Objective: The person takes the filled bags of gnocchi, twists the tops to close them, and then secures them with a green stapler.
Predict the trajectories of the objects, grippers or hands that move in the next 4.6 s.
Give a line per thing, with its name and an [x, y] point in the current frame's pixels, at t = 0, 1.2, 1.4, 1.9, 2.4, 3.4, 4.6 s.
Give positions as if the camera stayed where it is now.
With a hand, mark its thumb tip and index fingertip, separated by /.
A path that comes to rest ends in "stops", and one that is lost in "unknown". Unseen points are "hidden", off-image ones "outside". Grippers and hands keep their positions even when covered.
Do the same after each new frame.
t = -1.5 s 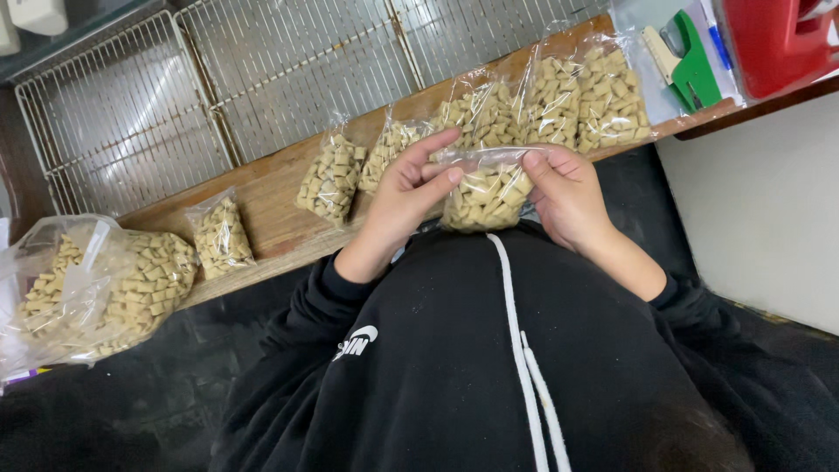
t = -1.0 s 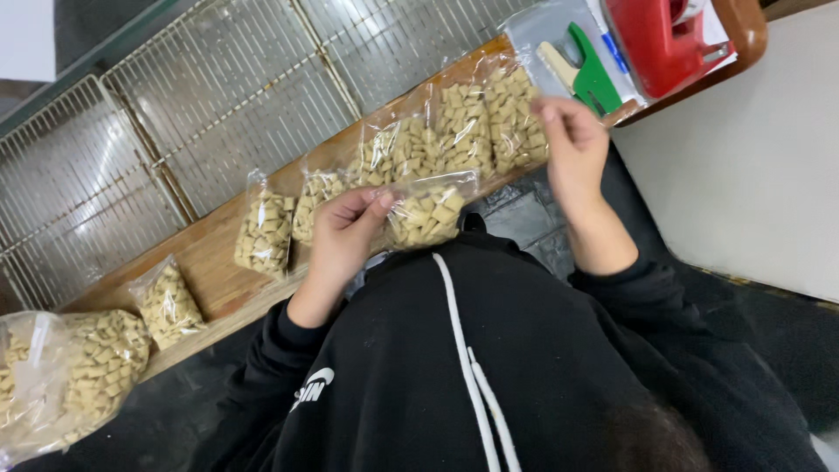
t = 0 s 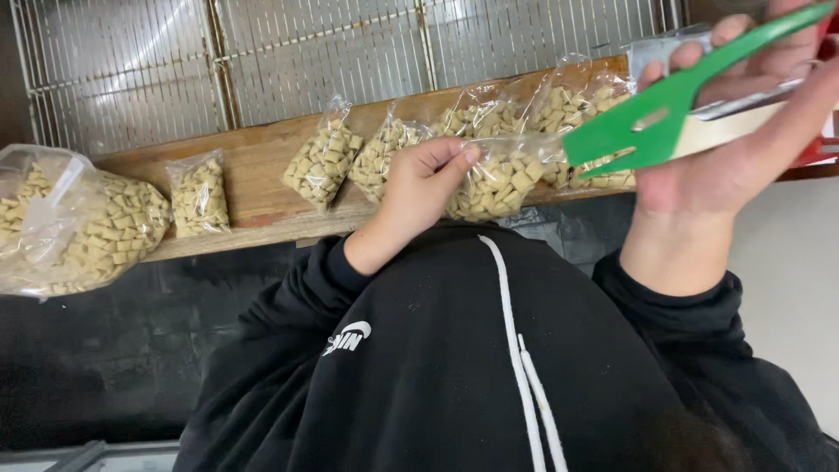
green stapler: [662, 121] [510, 124] [520, 118] [496, 126] [607, 127] [544, 203] [388, 208]
small clear bag of gnocchi: [496, 181] [472, 190] [472, 191] [470, 187] [454, 180] [439, 186] [297, 211]
left hand: [475, 152]/[463, 179] [455, 175]/[466, 173] [455, 176]/[465, 177] [449, 180]/[463, 171] [422, 163]/[436, 155] [408, 159]/[414, 149] [260, 208]/[264, 198]
right hand: [829, 80]/[774, 15] [538, 107]/[558, 32] [554, 98]/[571, 28] [514, 108]/[534, 36] [630, 87]/[647, 6] [542, 238]/[495, 170] [374, 206]/[338, 183]

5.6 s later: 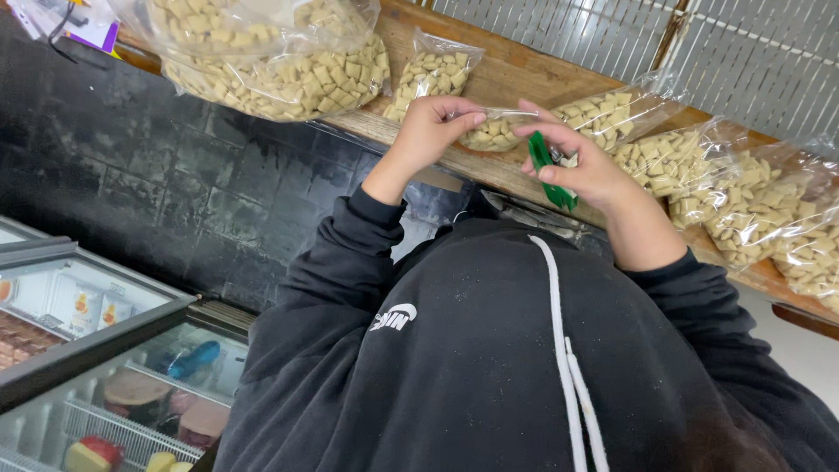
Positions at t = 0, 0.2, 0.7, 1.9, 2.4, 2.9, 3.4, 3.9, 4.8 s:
green stapler: [552, 170] [550, 166] [557, 160] [433, 111] [413, 117] [422, 111] [429, 109] [580, 94] outside
small clear bag of gnocchi: [496, 131] [493, 130] [500, 125] [506, 135] [509, 134] [507, 137] [505, 138] [505, 133] [556, 129]
left hand: [484, 119]/[486, 110] [482, 119]/[485, 106] [493, 110]/[495, 108] [503, 120]/[506, 121] [503, 122]/[507, 126] [503, 122]/[506, 121] [504, 124]/[505, 122] [498, 115]/[496, 114] [659, 87]/[640, 55]
right hand: [536, 176]/[518, 127] [531, 165]/[518, 116] [536, 160]/[522, 109] [547, 75]/[547, 6] [517, 63]/[513, 4] [521, 43]/[523, 15] [528, 24]/[530, 25] [722, 62]/outside outside

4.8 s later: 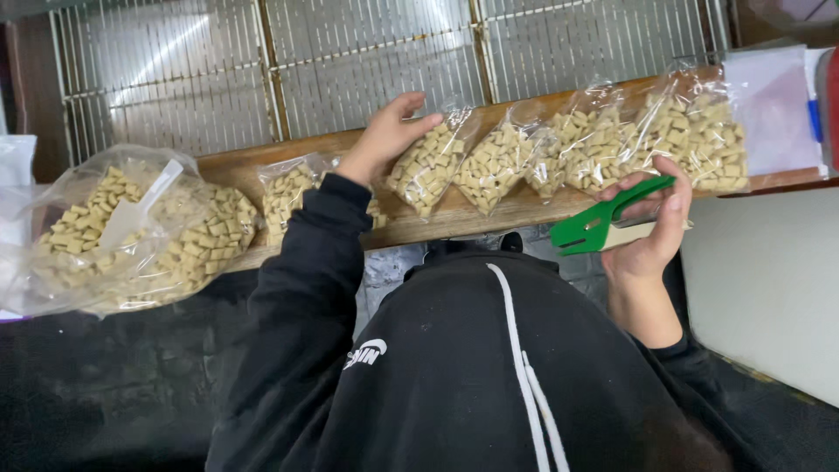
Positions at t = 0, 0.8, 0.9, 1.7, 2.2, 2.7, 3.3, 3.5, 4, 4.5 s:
green stapler: [606, 223] [827, 82] [801, 82] outside stops
small clear bag of gnocchi: [427, 165] [425, 177] [425, 180] [524, 174] [565, 176] [569, 180] [555, 193] [558, 196] [587, 186] [568, 176]
left hand: [440, 121]/[424, 100] [428, 151]/[430, 151] [422, 165]/[425, 160] [549, 170]/[538, 159] [607, 167]/[581, 168] [596, 176]/[576, 154] [583, 174]/[589, 169] [584, 182]/[586, 178] [593, 160]/[609, 167] [598, 123]/[624, 126]
right hand: [671, 199]/[656, 164] [786, 81]/[836, 57] [759, 82]/[823, 56] [570, 204]/[559, 104] [592, 161]/[585, 129] [615, 155]/[607, 153] [614, 188]/[610, 180] [616, 187]/[615, 161] [659, 167]/[654, 163] [636, 147]/[624, 142]

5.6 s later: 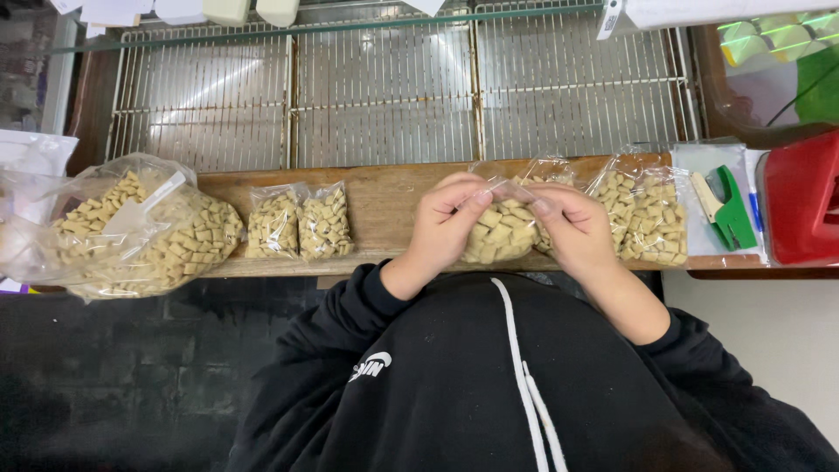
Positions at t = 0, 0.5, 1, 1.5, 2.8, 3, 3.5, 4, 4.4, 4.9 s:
green stapler: [725, 210] [725, 210] [725, 210] [725, 210] [725, 210] [725, 210] [725, 210] [725, 210] [725, 210] [724, 181]
small clear bag of gnocchi: [499, 227] [519, 245] [525, 247] [533, 248] [540, 247] [536, 236] [524, 235] [549, 253] [548, 243] [517, 233]
left hand: [489, 192]/[499, 191] [507, 208]/[515, 194] [508, 209]/[525, 201] [513, 216]/[526, 195] [516, 221]/[505, 210] [523, 213]/[514, 199] [524, 213]/[521, 189] [543, 225]/[547, 220] [530, 215]/[532, 215] [496, 209]/[498, 204]
right hand: [525, 200]/[511, 193] [562, 195]/[546, 188] [581, 204]/[578, 196] [586, 202]/[585, 212] [588, 222]/[584, 235] [609, 227]/[601, 211] [568, 217]/[558, 209] [593, 229]/[586, 221] [697, 193]/[712, 179] [700, 184]/[745, 174]

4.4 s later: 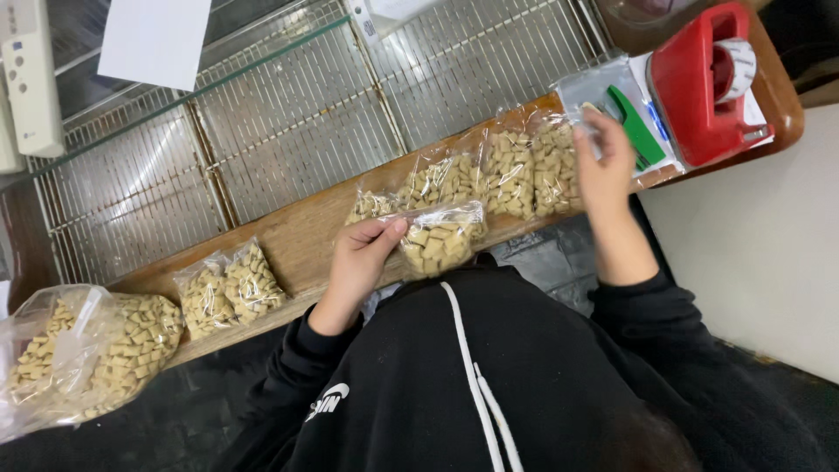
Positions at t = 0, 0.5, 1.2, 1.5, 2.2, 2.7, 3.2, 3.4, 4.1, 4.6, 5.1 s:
green stapler: [632, 128] [621, 97] [410, 194] [355, 231] [319, 268] [331, 262] [342, 259] [334, 256] [598, 185] [629, 104] [640, 135]
small clear bag of gnocchi: [440, 240] [403, 243] [364, 267] [357, 270] [363, 279] [360, 280] [361, 284] [362, 283] [263, 283] stops
small clear bag of gnocchi: [371, 208] [371, 208] [371, 208] [371, 208] [371, 208] [371, 208] [371, 208] [371, 208] [371, 208] [367, 231] [361, 235]
left hand: [406, 225]/[410, 222] [371, 230]/[376, 221] [358, 240]/[351, 275] [356, 248]/[370, 243] [363, 251]/[374, 246] [364, 256]/[377, 253] [366, 260]/[380, 256] [361, 259]/[372, 254] [286, 233]/[267, 216] [371, 199]/[377, 188] [339, 223]/[343, 220]
right hand: [573, 135]/[582, 117] [600, 109]/[640, 83] [479, 147]/[455, 92] [399, 215]/[390, 147] [345, 284]/[344, 202] [352, 245]/[366, 203] [360, 215]/[364, 206] [366, 222]/[358, 193] [629, 136]/[615, 143] [599, 111]/[647, 77] [594, 116]/[631, 83]

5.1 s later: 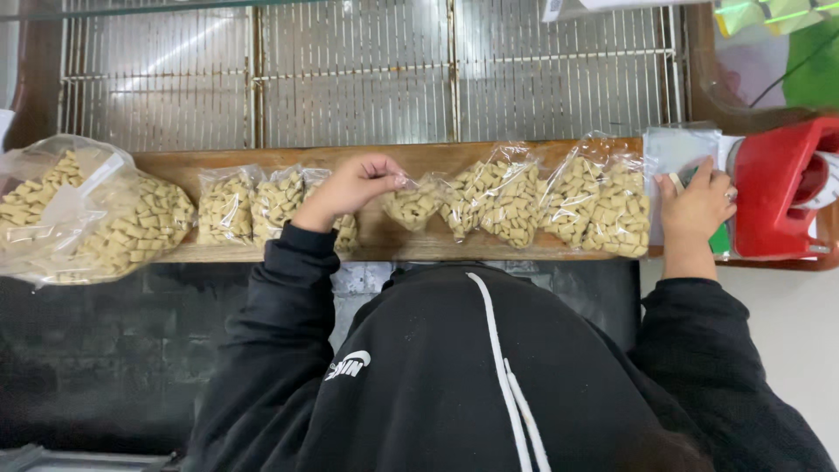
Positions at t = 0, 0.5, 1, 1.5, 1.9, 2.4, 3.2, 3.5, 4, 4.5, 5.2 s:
small clear bag of gnocchi: [414, 202] [431, 218] [436, 228] [429, 249] [413, 238] [428, 234] [418, 247] [422, 241] [422, 245] [401, 245] [406, 252]
left hand: [403, 182]/[407, 182] [422, 200]/[418, 188] [432, 226]/[419, 220] [418, 229]/[415, 224] [421, 217]/[414, 208] [405, 218]/[397, 206] [431, 211]/[433, 202] [419, 206]/[424, 198] [408, 190]/[426, 175] [401, 183]/[420, 173] [395, 211]/[405, 207]
right hand: [665, 174]/[713, 156] [461, 232]/[480, 167] [466, 209]/[457, 203] [477, 219]/[467, 217] [459, 212]/[462, 189] [490, 191]/[468, 195] [451, 213]/[456, 189] [472, 193]/[455, 194] [494, 170]/[493, 170] [459, 221]/[459, 180] [467, 199]/[464, 195]

